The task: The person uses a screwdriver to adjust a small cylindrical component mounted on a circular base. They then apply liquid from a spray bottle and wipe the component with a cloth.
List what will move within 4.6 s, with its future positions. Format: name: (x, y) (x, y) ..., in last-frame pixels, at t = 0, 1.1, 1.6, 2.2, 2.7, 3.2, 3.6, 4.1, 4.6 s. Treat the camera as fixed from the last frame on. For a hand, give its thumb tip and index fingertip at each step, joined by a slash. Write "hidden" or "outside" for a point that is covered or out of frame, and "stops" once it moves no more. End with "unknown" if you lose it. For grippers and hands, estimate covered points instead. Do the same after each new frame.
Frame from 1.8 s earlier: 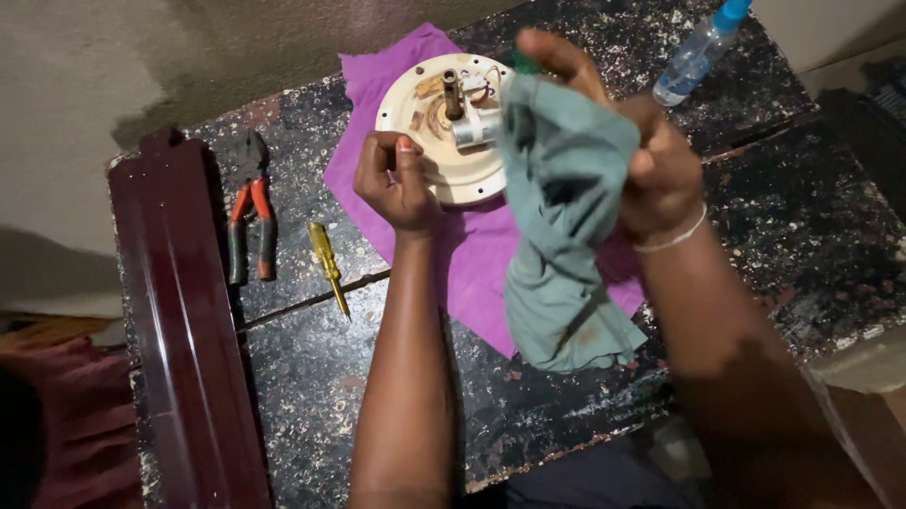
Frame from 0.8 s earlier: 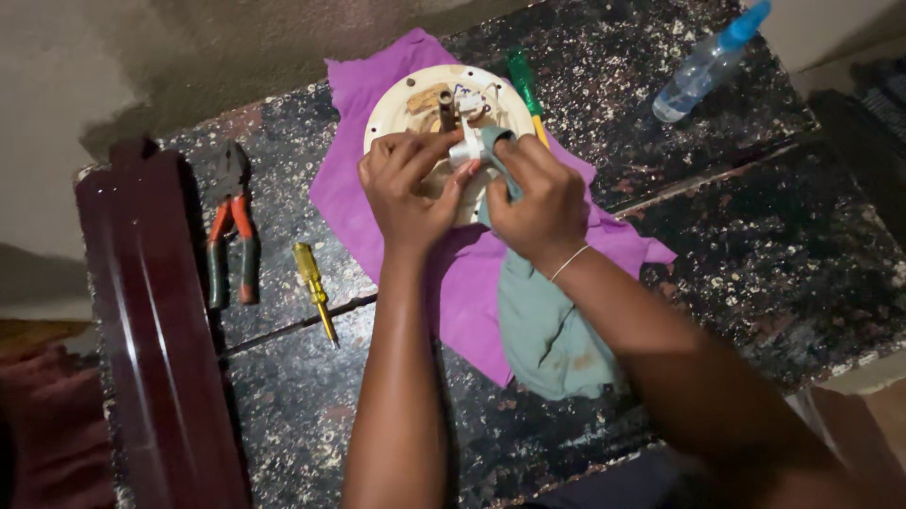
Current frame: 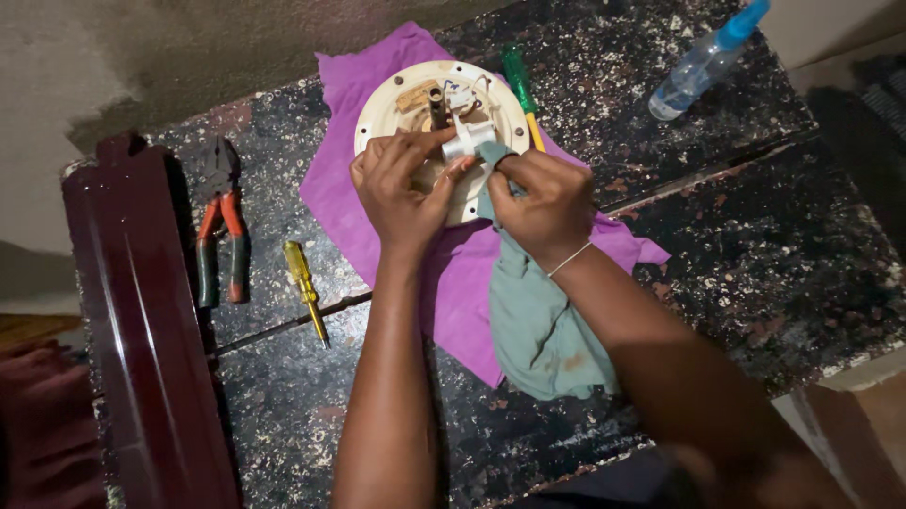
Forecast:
silver cylindrical capacitor: (469, 140) (469, 145) (468, 149) (462, 154) stops
left hand: (468, 165)/(451, 137) (448, 169)/(419, 128) (462, 181)/(452, 143) (448, 167)/(447, 143) stops
right hand: (497, 170)/(499, 167) (445, 182)/(452, 174) (489, 169)/(496, 171) (466, 185)/(474, 183) (464, 196)/(474, 189) (470, 197)/(478, 194) (459, 188)/(469, 185) (457, 199)/(472, 201) (468, 200)/(476, 200)

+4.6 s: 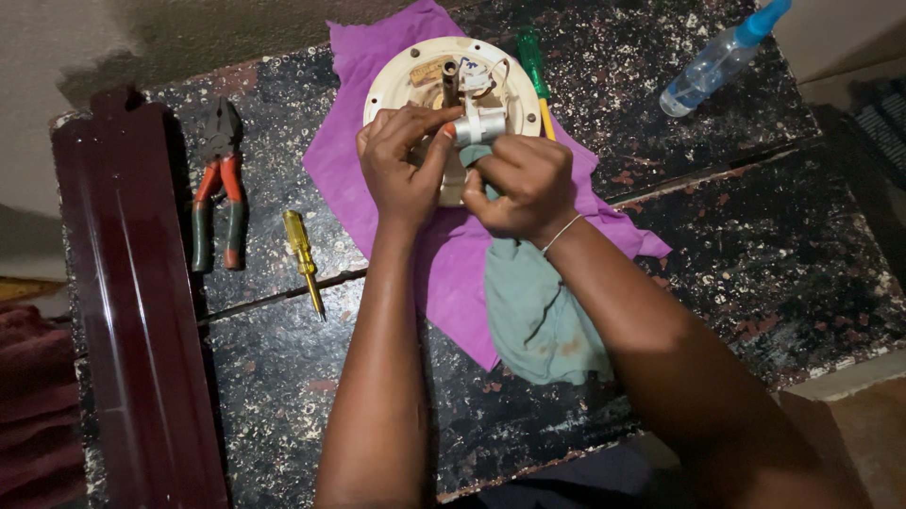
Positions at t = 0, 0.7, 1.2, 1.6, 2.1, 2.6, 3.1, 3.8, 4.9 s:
left hand: (456, 130)/(456, 112) (457, 126)/(456, 110) (457, 126)/(455, 108) (461, 130)/(458, 112) (462, 129)/(461, 113) (461, 128)/(459, 112) (461, 129)/(458, 114) (464, 133)/(462, 115) (429, 129)/(451, 122)
right hand: (476, 172)/(485, 172) (469, 159)/(482, 164) (466, 155)/(476, 152) (480, 160)/(475, 130) (477, 171)/(484, 172) (475, 175)/(482, 181) (527, 146)/(521, 131) (517, 142)/(511, 122) (453, 164)/(457, 140)

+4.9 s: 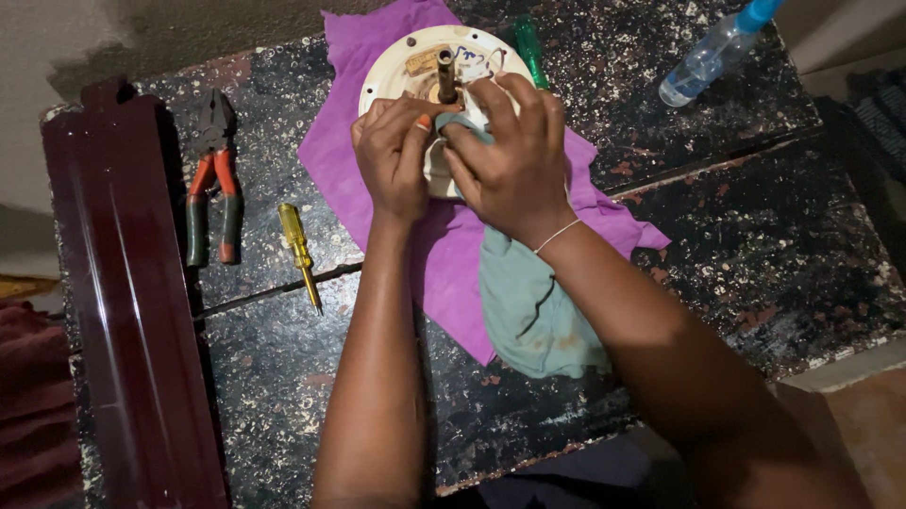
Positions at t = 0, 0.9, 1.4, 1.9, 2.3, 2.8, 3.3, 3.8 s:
gray-green cloth: (529, 297) (526, 276) (532, 292) (533, 286) (533, 285) (530, 272) (528, 272) (528, 284)
silver cylindrical capacitor: hidden (471, 120) hidden hidden hidden (492, 113) (479, 100) (461, 93)
left hand: (427, 119)/(449, 112) (452, 134)/(454, 108) (443, 146)/(443, 86) (435, 147)/(439, 91) (430, 143)/(444, 96) (488, 146)/(463, 89) (466, 117)/(454, 83) (443, 103)/(437, 77)
right hand: (451, 155)/(455, 130) (479, 145)/(492, 126) (446, 144)/(471, 99) (456, 140)/(454, 121) (465, 147)/(459, 140) (523, 126)/(529, 85) (510, 137)/(518, 96) (477, 151)/(478, 143)

